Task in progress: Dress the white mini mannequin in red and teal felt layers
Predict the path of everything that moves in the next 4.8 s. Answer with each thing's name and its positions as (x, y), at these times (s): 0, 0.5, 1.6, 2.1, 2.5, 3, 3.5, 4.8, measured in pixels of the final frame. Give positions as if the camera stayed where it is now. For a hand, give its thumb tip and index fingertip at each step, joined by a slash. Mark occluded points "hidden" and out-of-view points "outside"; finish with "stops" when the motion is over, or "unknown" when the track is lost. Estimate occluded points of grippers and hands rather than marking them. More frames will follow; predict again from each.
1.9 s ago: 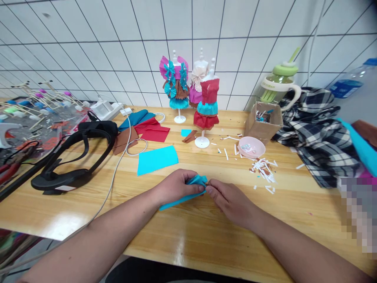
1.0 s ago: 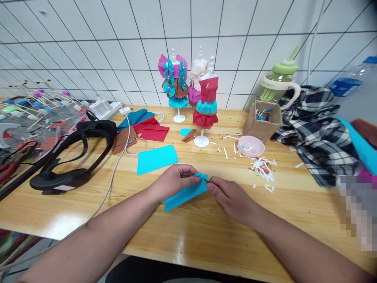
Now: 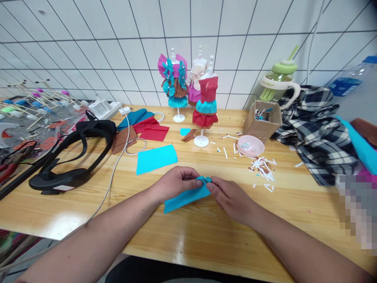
right hand: (206, 185)/(213, 197) (206, 184)/(214, 197) (206, 184)/(214, 197) (207, 183)/(214, 196) (207, 185)/(214, 198) (206, 183)/(213, 197) (206, 184)/(212, 198) (243, 159)/(249, 148)

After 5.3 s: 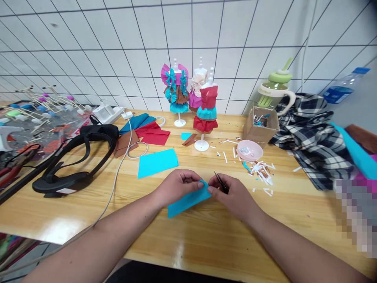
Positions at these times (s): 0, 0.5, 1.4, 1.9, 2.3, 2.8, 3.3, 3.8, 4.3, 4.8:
long teal felt strip: (189, 200) (198, 187) (198, 187) (203, 197) (204, 201) (204, 203) (201, 197) (203, 205) (201, 196) (186, 181)
black thread snips: (222, 183) (227, 182) hidden hidden hidden (218, 172) (218, 172) (218, 172) (218, 172) (224, 179)
left hand: (206, 185)/(204, 185) (205, 196)/(203, 195) (205, 178)/(201, 178) (207, 185)/(202, 180) (205, 181)/(205, 176) (201, 174)/(204, 172) (208, 183)/(202, 182) (206, 181)/(203, 186) (215, 193)/(209, 190) (192, 169)/(195, 170)
right hand: (208, 188)/(209, 188) (212, 186)/(211, 180) (214, 178)/(210, 175) (210, 185)/(210, 183) (213, 183)/(212, 176) (214, 185)/(213, 186) (215, 179)/(209, 175) (211, 182)/(215, 190) (212, 178)/(213, 184) (227, 179)/(228, 180)

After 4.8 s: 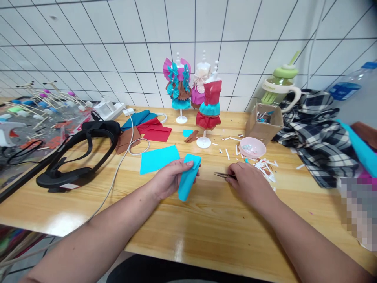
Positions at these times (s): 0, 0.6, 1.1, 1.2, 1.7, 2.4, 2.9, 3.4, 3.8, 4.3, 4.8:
long teal felt strip: (188, 177) (194, 183) (193, 183) (193, 183) (193, 183) (196, 181) stops
black thread snips: (226, 176) (223, 185) (221, 185) (221, 185) (221, 185) (218, 183) (219, 188) stops
left hand: (195, 165)/(197, 166) (204, 171)/(203, 173) (204, 172)/(203, 174) (204, 171)/(202, 174) (203, 171)/(203, 174) (207, 182)/(205, 179) (207, 183)/(208, 180) (208, 182)/(205, 183) stops
right hand: (229, 176)/(231, 177) (217, 181)/(223, 185) (217, 180)/(222, 184) (217, 180)/(222, 185) (217, 180)/(223, 185) (216, 179)/(220, 186) (218, 176)/(215, 189) (218, 176)/(212, 193) (216, 178)/(216, 198) stops

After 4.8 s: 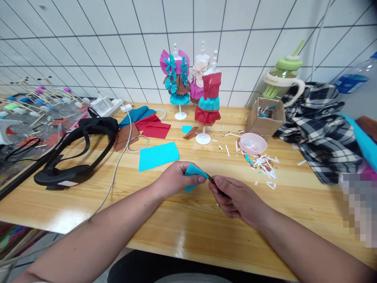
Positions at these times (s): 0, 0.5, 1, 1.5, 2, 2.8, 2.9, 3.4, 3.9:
long teal felt strip: (194, 175) (195, 175) (195, 179) (205, 167) (204, 171) (205, 167) stops
black thread snips: (215, 184) (216, 186) (217, 186) (215, 176) (210, 181) (212, 182) (213, 181) stops
left hand: (206, 181)/(202, 181) (207, 181)/(203, 181) (206, 185)/(202, 184) (202, 171)/(194, 161) (203, 167)/(198, 177) (204, 178)/(203, 171) stops

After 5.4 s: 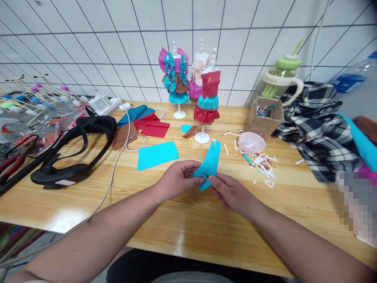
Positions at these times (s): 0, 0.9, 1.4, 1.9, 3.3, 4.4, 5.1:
left hand: (208, 182)/(208, 172) (203, 170)/(206, 178) (203, 179)/(210, 176) (203, 181)/(208, 182) (204, 182)/(212, 176) (204, 182)/(211, 176) (204, 184)/(210, 182)

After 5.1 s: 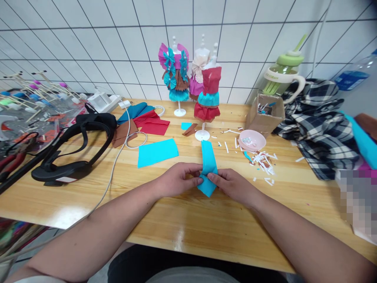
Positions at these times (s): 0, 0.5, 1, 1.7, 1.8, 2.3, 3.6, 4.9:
long teal felt strip: (208, 167) (217, 160) (207, 179) (172, 146) stops
black thread snips: hidden hidden (201, 198) (217, 166) (211, 173) (221, 162) (225, 148) (222, 154)
short teal felt piece: hidden (193, 165) (192, 187) (196, 161) (202, 166) (200, 163) (196, 151) (192, 158)
left hand: (204, 181)/(210, 179) (192, 161)/(196, 153) (206, 179)/(211, 174) (197, 164)/(196, 145) (201, 169)/(200, 148) (202, 165)/(200, 148) (188, 150)/(192, 144) (192, 148)/(189, 152)
right hand: (207, 174)/(209, 189) (214, 171)/(220, 186) (199, 210)/(202, 198) (206, 173)/(208, 162) (199, 178)/(203, 164) (209, 164)/(211, 160) (215, 151)/(214, 152) (208, 155)/(214, 163)

